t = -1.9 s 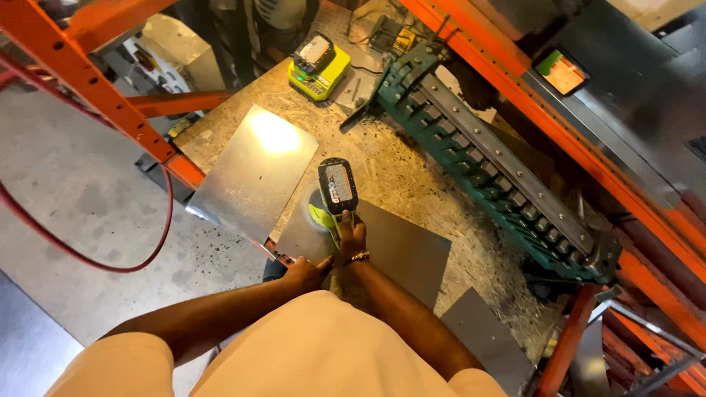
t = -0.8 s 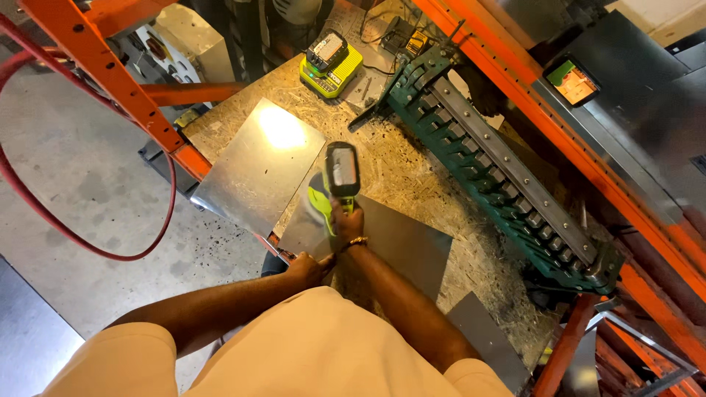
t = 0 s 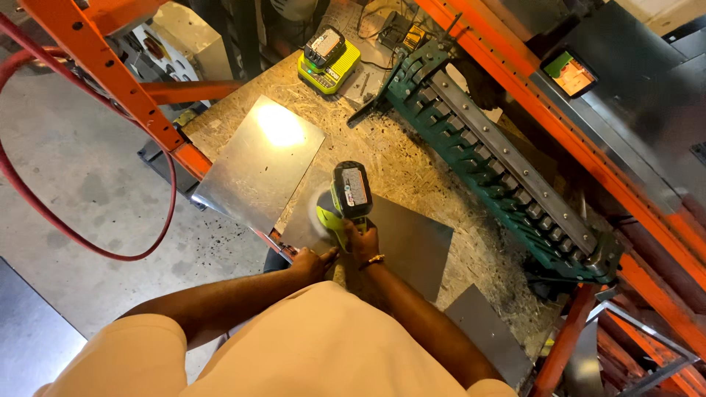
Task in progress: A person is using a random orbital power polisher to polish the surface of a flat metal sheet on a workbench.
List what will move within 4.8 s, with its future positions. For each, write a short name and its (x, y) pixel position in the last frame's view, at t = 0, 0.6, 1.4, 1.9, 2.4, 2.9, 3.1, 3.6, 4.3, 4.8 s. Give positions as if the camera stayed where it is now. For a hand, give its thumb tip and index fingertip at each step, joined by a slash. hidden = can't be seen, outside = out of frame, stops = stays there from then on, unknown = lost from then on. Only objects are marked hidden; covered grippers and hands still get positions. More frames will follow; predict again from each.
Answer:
yellow-green cordless orbital polisher: (344, 205) (324, 218) (356, 203) (377, 208) (390, 213) (406, 221) (421, 226) (439, 235) (448, 241) (450, 247)
left hand: (317, 271)/(335, 259) (332, 268)/(331, 260) (317, 276)/(338, 247) (316, 271)/(336, 258) (319, 274)/(338, 257) (338, 269)/(340, 257) (340, 254)/(336, 215) (336, 252)/(335, 216) (329, 257)/(331, 222) (326, 259)/(329, 223)
right hand: (346, 222)/(349, 229) (328, 236)/(332, 235) (350, 214)/(353, 226) (372, 218)/(369, 243) (384, 221)/(380, 243) (402, 228)/(395, 254) (414, 234)/(410, 246) (432, 240)/(428, 251) (442, 246)/(439, 261) (443, 253)/(438, 269)

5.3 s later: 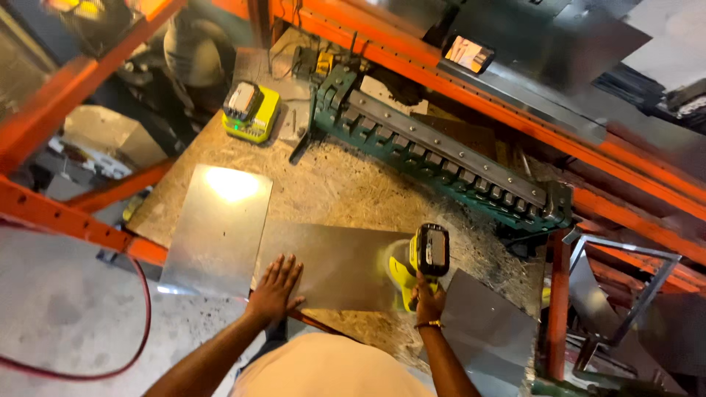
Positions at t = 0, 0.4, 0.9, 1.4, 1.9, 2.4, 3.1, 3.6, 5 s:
yellow-green cordless orbital polisher: (421, 261) (414, 284) (413, 287) (401, 285) (382, 280) (372, 274) (398, 281) (421, 291) (421, 293)
dull rectangular metal sheet: (340, 268) (341, 268) (340, 263) (345, 263) (355, 261) (358, 259) (358, 261) (342, 264) (340, 262)
left hand: (306, 299)/(302, 263) (308, 289)/(305, 260) (309, 286)/(312, 247) (311, 283)/(314, 247) (319, 282)/(320, 246) (323, 279)/(323, 248) (321, 288)/(320, 250) (308, 288)/(314, 248) (329, 277)/(325, 235)
right hand: (416, 270)/(417, 286) (408, 298)/(408, 315) (416, 300)/(400, 313) (403, 300)/(396, 315) (387, 297)/(381, 317) (373, 293)/(374, 306) (400, 296)/(395, 311) (422, 304)/(412, 315) (421, 305)/(409, 320)

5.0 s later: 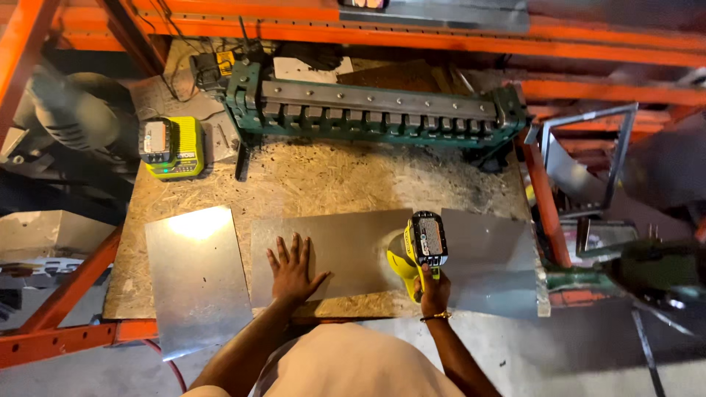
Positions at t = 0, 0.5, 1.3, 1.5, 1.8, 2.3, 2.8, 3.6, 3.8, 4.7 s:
yellow-green cordless orbital polisher: (419, 250) (416, 237) (394, 240) (386, 242) (382, 243) (381, 236) (377, 243) (371, 252) (370, 259) (343, 281)
dull rectangular metal sheet: (334, 256) (335, 257) (332, 257) (338, 260) (346, 262) (354, 263) (358, 260) (363, 252) stops
left hand: (329, 275)/(308, 238) (329, 276)/(308, 237) (331, 275)/(308, 238) (334, 279)/(312, 242) (343, 287)/(315, 248) (346, 296)/(322, 251) (317, 300)/(309, 252) (332, 294)/(318, 248) (315, 296)/(318, 250) (313, 284)/(317, 246)
right hand: (424, 261)/(419, 279) (419, 246)/(417, 264) (399, 249)/(401, 266) (390, 250)/(393, 268) (387, 252)/(390, 268) (385, 243)/(388, 261) (380, 252)/(384, 268) (376, 263)/(380, 279) (374, 268)/(378, 283) (351, 298)/(354, 321)

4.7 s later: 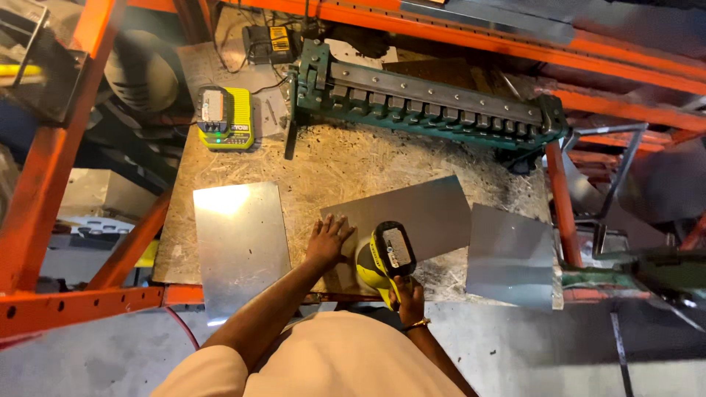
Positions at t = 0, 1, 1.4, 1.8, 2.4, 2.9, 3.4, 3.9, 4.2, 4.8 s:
yellow-green cordless orbital polisher: (387, 260) (419, 241) (428, 232) (437, 228) (457, 225) (459, 226) (451, 218) (432, 202) (436, 203) (438, 198)
left hand: (348, 261)/(355, 226) (370, 250)/(357, 227) (389, 248)/(361, 226) (384, 250)/(359, 223) (370, 251)/(354, 221) (360, 255)/(347, 222) stops
right hand: (395, 276)/(394, 298) (428, 252)/(430, 265) (437, 240)/(436, 253) (444, 239)/(444, 252) (467, 237)/(466, 253) (468, 238)/(465, 252) (461, 230)/(459, 249) (440, 214)/(440, 228) (442, 214)/(440, 227) (444, 209)/(443, 223)

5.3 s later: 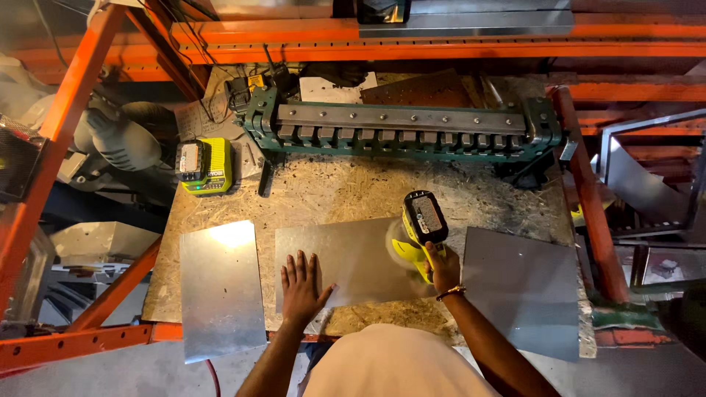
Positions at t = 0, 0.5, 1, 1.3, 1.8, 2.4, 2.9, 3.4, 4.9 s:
yellow-green cordless orbital polisher: (419, 230) (408, 236) (414, 232) (417, 234) (424, 228) (430, 228) (404, 224) (402, 232) (366, 264)
dull rectangular metal sheet: (357, 262) (359, 262) (358, 262) (357, 261) (359, 262) (367, 267) (378, 259) (379, 257) (383, 257)
left hand: (337, 286)/(314, 254) (338, 284)/(314, 254) (339, 284)/(314, 254) (339, 285)/(314, 254) (339, 285)/(315, 255) (358, 293)/(328, 265) (362, 298)/(334, 260) (332, 301)/(320, 258) (343, 303)/(322, 261)
right hand: (426, 240)/(427, 256) (412, 246)/(416, 261) (420, 241)/(421, 257) (422, 243)/(424, 260) (431, 239)/(431, 259) (435, 238)/(434, 253) (408, 233)/(413, 248) (406, 237)/(411, 253) (375, 279)/(383, 290)

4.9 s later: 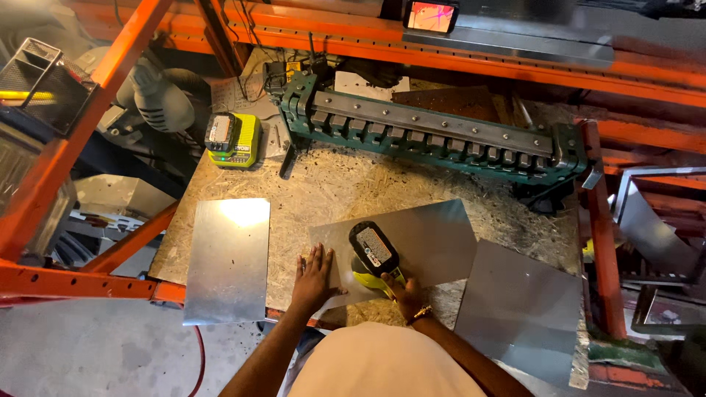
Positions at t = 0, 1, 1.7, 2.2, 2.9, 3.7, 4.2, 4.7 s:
yellow-green cordless orbital polisher: (374, 259) (386, 258) (399, 257) (402, 258) (421, 254) (452, 249) stops
dull rectangular metal sheet: (393, 255) (393, 254) (394, 253) (395, 253) (395, 252) (395, 251) (385, 256) (377, 261)
left hand: (346, 294)/(332, 249) (348, 293)/(333, 249) (350, 292)/(333, 249) (350, 292)/(333, 250) (351, 292)/(334, 249) (347, 292)/(334, 249) (339, 299)/(326, 255) (322, 301)/(315, 259)
right hand: (381, 276)/(387, 287) (395, 270)/(399, 289) (407, 269)/(407, 281) (409, 270)/(411, 282) (427, 264)/(429, 283) (455, 257)/(454, 275) stops

